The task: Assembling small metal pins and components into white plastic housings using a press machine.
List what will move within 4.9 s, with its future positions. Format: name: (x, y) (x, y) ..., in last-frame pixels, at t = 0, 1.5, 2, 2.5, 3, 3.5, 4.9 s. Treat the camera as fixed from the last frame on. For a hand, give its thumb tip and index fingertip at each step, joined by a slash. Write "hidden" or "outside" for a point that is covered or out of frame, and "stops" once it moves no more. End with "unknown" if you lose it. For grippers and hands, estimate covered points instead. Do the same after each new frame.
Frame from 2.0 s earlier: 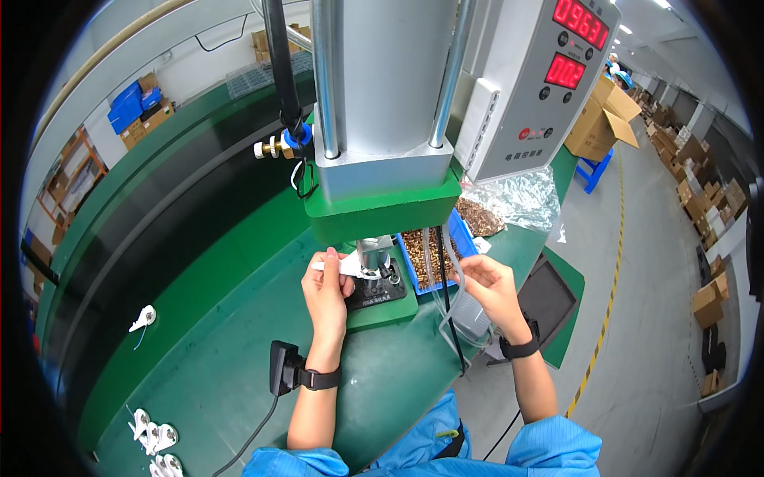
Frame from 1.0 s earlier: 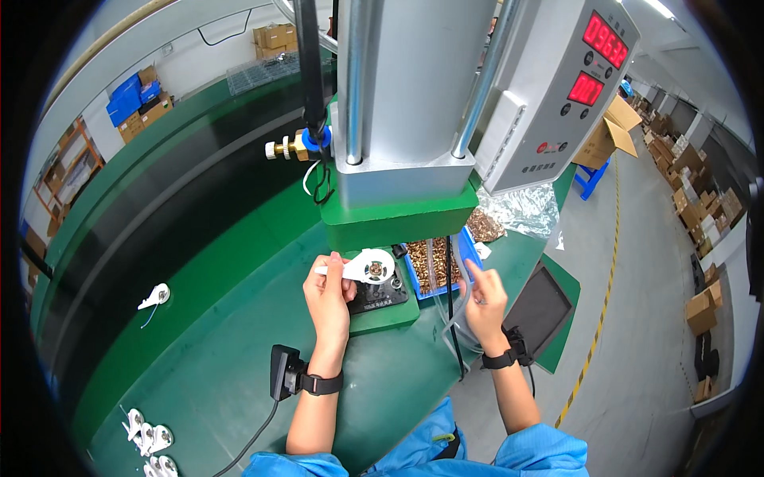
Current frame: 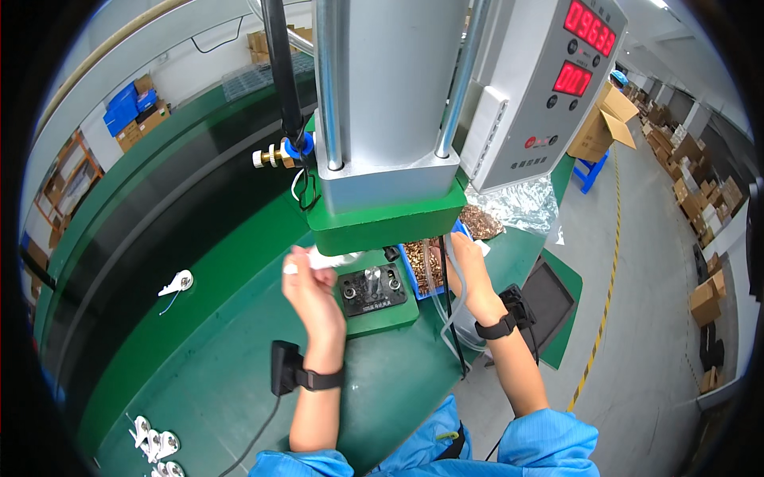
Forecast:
white plastic housing with wire: (179, 283) (356, 265) (361, 262) (361, 264) (358, 271) (359, 264) (357, 272)
left hand: (284, 246)/(304, 254) (365, 282)/(346, 243) (364, 280)/(347, 249) (334, 270)/(330, 266) (335, 272)/(336, 280) stops
right hand: (432, 247)/(435, 242) (457, 280)/(460, 275) (452, 281)/(457, 275) (438, 278)/(440, 275) (427, 272)/(423, 263) (371, 263)/(378, 258) (456, 268)/(458, 251)

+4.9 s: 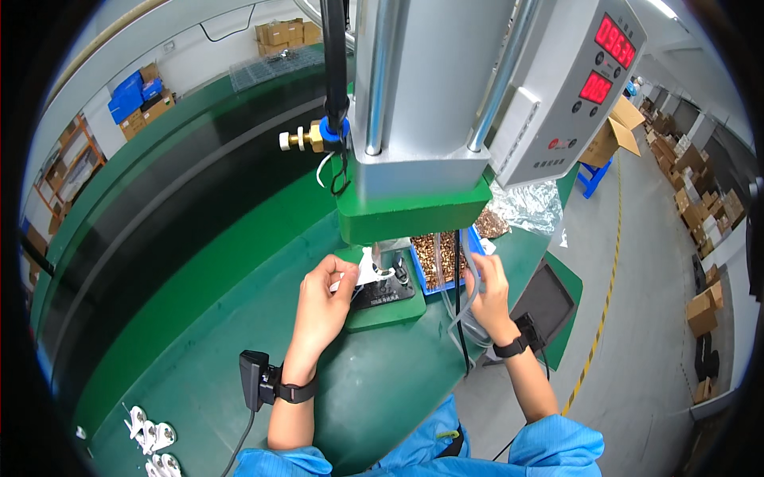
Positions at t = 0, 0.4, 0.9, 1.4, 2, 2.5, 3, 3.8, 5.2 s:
white plastic housing with wire: (371, 270) (371, 271) (282, 217) (246, 198) (246, 198) (246, 198) (246, 198) (246, 198) hidden
white plastic housing with wire: (136, 420) (136, 420) (136, 420) (135, 422) (256, 330) (321, 331) (383, 259) (384, 260) (377, 262)
white plastic housing with wire: (162, 435) (162, 435) (162, 435) (163, 433) (190, 375) stops
white plastic housing with wire: (148, 436) (148, 436) (148, 436) (144, 440) (185, 416) stops
left hand: (346, 267)/(345, 277) (348, 268)/(346, 277) (258, 239)/(264, 239) (145, 397)/(130, 391) (260, 343)/(252, 324) (311, 332)/(301, 310) (352, 260)/(355, 234) (357, 261)/(363, 240) (348, 262)/(349, 272)
right hand: (462, 268)/(465, 252) (424, 262)/(433, 255) (435, 249)/(437, 243) (453, 255)/(453, 251) (450, 267)/(449, 262) (454, 265)/(454, 262) (452, 267)/(453, 262) (455, 279)/(456, 273) (437, 273)/(434, 264)

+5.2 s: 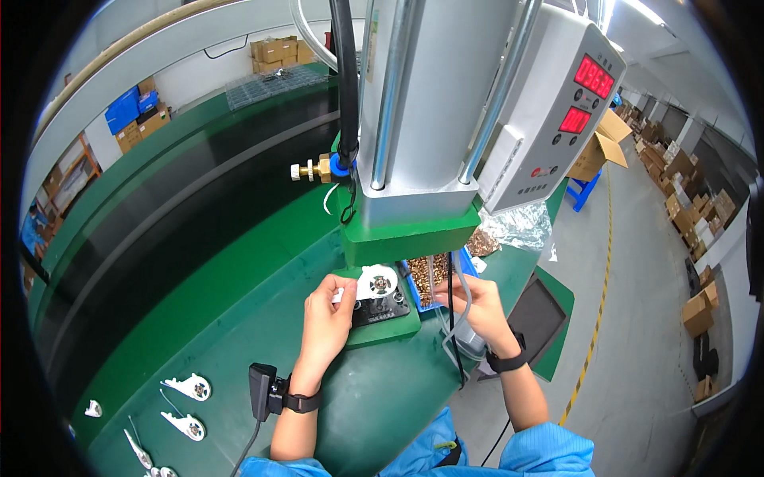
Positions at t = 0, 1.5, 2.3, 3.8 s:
white plastic housing with wire: (374, 283) (366, 290) (218, 241) (218, 241)
white plastic housing with wire: (192, 388) (192, 388) (197, 395) (379, 290)
left hand: (346, 283)/(347, 292) (342, 288)/(341, 293) (196, 359)/(185, 343) (346, 284)/(345, 276)
right hand: (431, 292)/(428, 284) (411, 285)/(415, 275) (420, 273)/(421, 269) (447, 303)/(448, 298)

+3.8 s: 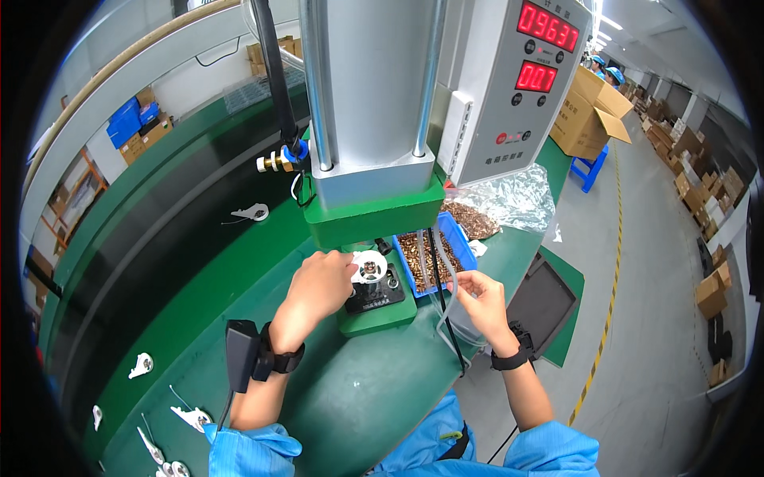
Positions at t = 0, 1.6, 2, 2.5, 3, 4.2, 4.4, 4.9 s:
left hand: (343, 266)/(342, 260) (364, 273)/(357, 258) (337, 268)/(335, 273) (337, 269)/(340, 277) (340, 269)/(342, 278) (339, 271)/(339, 279) (336, 272)/(337, 279) (325, 261)/(331, 270)
right hand: (445, 283)/(446, 278) (449, 279)/(449, 275) (450, 284)/(451, 282) (458, 275)/(453, 270) (377, 267)/(375, 261) (428, 260)/(426, 249) (413, 268)/(416, 260) (418, 259)/(420, 256)

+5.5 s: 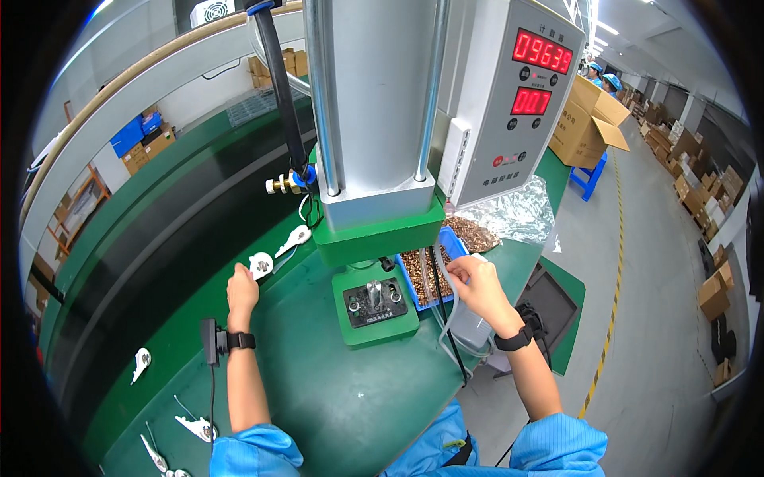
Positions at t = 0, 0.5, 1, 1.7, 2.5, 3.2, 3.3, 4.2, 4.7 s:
white plastic housing with wire: (259, 266) (375, 278) (378, 281) (370, 287) (371, 281) (369, 283) (371, 282) (368, 285) (369, 275)
left hand: (243, 270)/(239, 267) (349, 279)/(351, 271) (352, 281)/(353, 279) (342, 287)/(341, 293) (348, 286)/(347, 290) (347, 285)/(346, 292) (350, 285)/(348, 291) (348, 287)/(347, 291) (334, 275)/(338, 284)
right hand: (446, 273)/(446, 267) (460, 280)/(460, 275) (459, 288)/(459, 281) (458, 285)/(458, 279) (375, 279)/(381, 276) (379, 284)/(377, 276) (381, 281)/(378, 273) (431, 273)/(430, 271) (429, 263)/(429, 260)

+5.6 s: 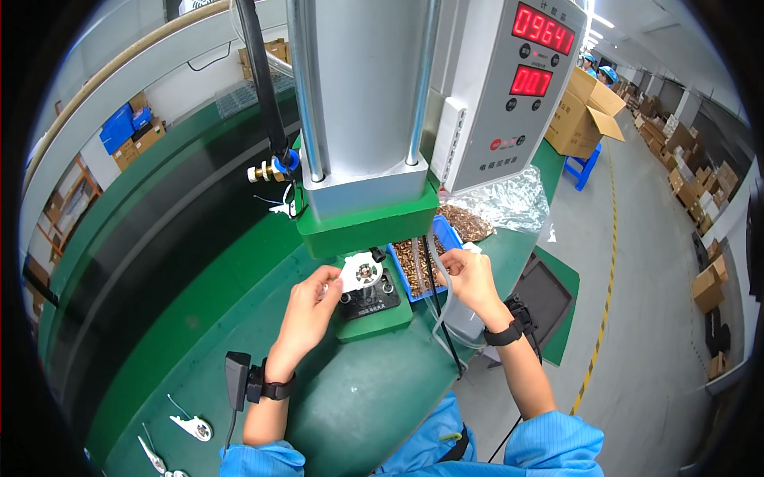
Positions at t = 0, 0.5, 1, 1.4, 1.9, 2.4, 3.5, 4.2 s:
white plastic housing with wire: (359, 273) (361, 274) (359, 275) (353, 281) (346, 281) (339, 274) (327, 275) (332, 275)
left hand: (333, 280)/(335, 281) (334, 282)/(336, 265) (329, 279)/(339, 270) (322, 279)/(323, 264) (327, 280)/(331, 287) stops
right hand: (432, 268)/(434, 259) (441, 271)/(439, 262) (445, 273)/(445, 268) (439, 285)/(440, 282) (452, 277)/(450, 273) (384, 274)/(386, 267) (450, 279)/(451, 257) (417, 264)/(418, 260)

